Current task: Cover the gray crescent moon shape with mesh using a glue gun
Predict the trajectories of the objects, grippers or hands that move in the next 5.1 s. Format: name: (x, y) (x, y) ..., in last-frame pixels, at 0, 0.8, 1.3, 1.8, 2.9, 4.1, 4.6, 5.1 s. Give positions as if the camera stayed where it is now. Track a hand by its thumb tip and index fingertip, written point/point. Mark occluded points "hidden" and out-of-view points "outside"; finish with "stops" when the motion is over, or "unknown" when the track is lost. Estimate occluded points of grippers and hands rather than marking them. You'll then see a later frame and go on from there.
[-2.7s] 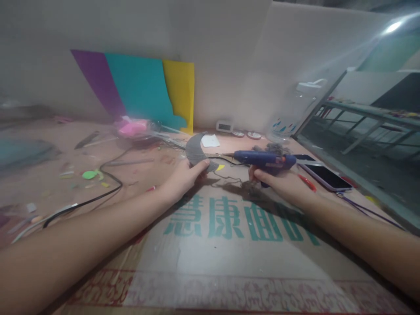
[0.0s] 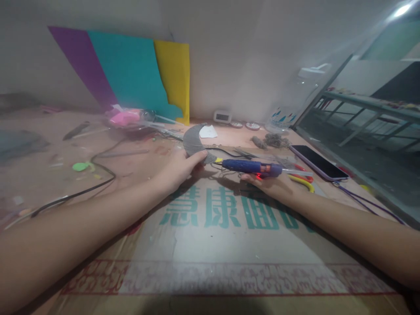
blue hot glue gun: (251, 167) (253, 165) (254, 164) (254, 164) (254, 162) (264, 145) (241, 120) (224, 125)
right hand: (239, 173)/(244, 172) (243, 172)/(248, 174) (249, 169)/(249, 170) (249, 167)/(248, 167) (246, 167)/(247, 169) (254, 150)/(253, 168) (237, 131)/(241, 133) (221, 132)/(224, 134)

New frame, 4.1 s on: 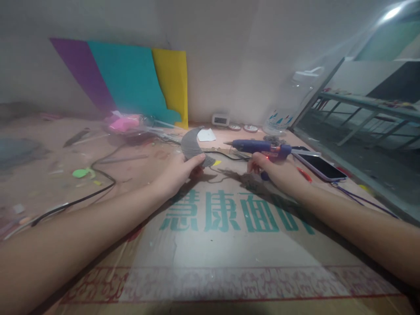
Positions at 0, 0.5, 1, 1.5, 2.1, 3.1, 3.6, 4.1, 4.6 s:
gray twine-wrapped crescent moon: (190, 145) (191, 145) (192, 145) (190, 146) (191, 145) (198, 151) (193, 142) (194, 144) (197, 143)
blue hot glue gun: (261, 148) (238, 123) (221, 128) stops
loose strand of gray twine: (224, 173) (224, 173) (224, 173) (221, 171) (217, 169) (224, 168) (231, 162) (228, 161) (225, 163)
left hand: (205, 155)/(202, 166) (207, 157)/(202, 169) (207, 157)/(202, 170) (205, 155)/(202, 168) (207, 157)/(200, 169) (212, 163)/(204, 177) (210, 156)/(204, 170) (213, 158)/(204, 173) (210, 152)/(206, 158)
right hand: (251, 153)/(251, 171) (234, 135)/(238, 136) (220, 135)/(223, 137) (224, 152)/(225, 154) (219, 170)/(216, 171) (226, 159)/(225, 163) (236, 150)/(234, 156) (227, 159)/(228, 164) (226, 166)/(224, 167)

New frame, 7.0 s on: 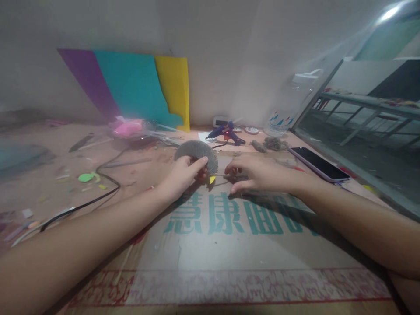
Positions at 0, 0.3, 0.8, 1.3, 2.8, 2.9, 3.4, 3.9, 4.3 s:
gray twine-wrapped crescent moon: (199, 150) (197, 148) (200, 147) (201, 148) (207, 151) (207, 151) (207, 152) (206, 152) (197, 149)
right hand: (229, 190)/(227, 178) (246, 182)/(247, 186) (225, 177)/(224, 173) (230, 181)/(229, 185) (236, 165)/(237, 170) (234, 162)/(234, 169) (244, 149)/(241, 154) (238, 138)/(240, 130) (229, 141)/(231, 141)

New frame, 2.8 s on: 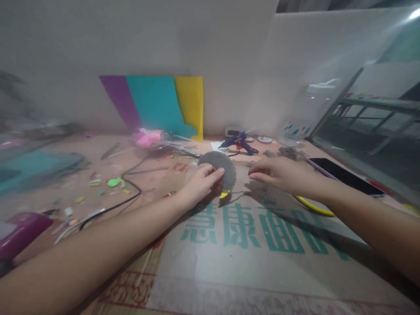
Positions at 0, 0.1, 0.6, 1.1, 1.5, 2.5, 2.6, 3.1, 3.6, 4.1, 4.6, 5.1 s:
gray twine-wrapped crescent moon: (220, 161) (221, 161) (221, 162) (220, 162) (211, 159) (208, 156) stops
blue hot glue gun: (237, 142) (237, 142) (237, 142) (237, 142) (237, 140) (263, 175) (262, 179) (268, 173) (262, 186) (258, 186) stops
loose strand of gray twine: (240, 194) (240, 194) (240, 194) (240, 194) (240, 194) (236, 184) (234, 183) (237, 186) hidden hidden hidden hidden
left hand: (226, 169)/(218, 182) (225, 169)/(219, 182) (227, 170)/(219, 181) (228, 171)/(220, 181) (221, 166)/(217, 183) (218, 163)/(215, 177) (217, 162)/(214, 175) (214, 160)/(212, 172) (215, 160)/(214, 174) stops
right hand: (250, 176)/(251, 181) (248, 173)/(248, 180) (257, 159)/(255, 164) (250, 147)/(253, 139) (241, 150)/(243, 151) (255, 183)/(249, 181) (254, 189)/(250, 187) (260, 182)/(250, 180) (253, 192)/(254, 185) (249, 192)/(253, 191) (248, 192)/(256, 194) (248, 193)/(258, 194)

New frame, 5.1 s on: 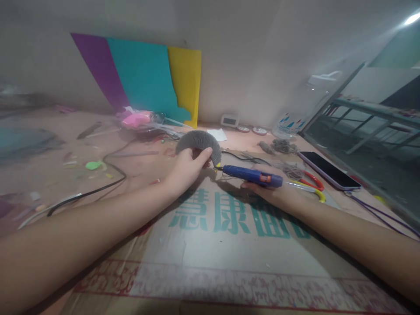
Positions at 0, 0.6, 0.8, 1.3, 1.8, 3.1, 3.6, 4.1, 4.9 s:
blue hot glue gun: (252, 176) (252, 176) (252, 176) (252, 174) (253, 173) (280, 136) (236, 125) (234, 129) (237, 130)
loose strand of gray twine: hidden hidden hidden hidden hidden (241, 173) (241, 173) (241, 173) (227, 173)
right hand: (242, 182)/(251, 184) (242, 181)/(253, 184) (242, 181)/(252, 183) (243, 180)/(255, 183) (244, 178)/(254, 181) (271, 143)/(260, 153) (236, 132)/(237, 133) (240, 135)/(242, 136) (228, 171)/(228, 173)

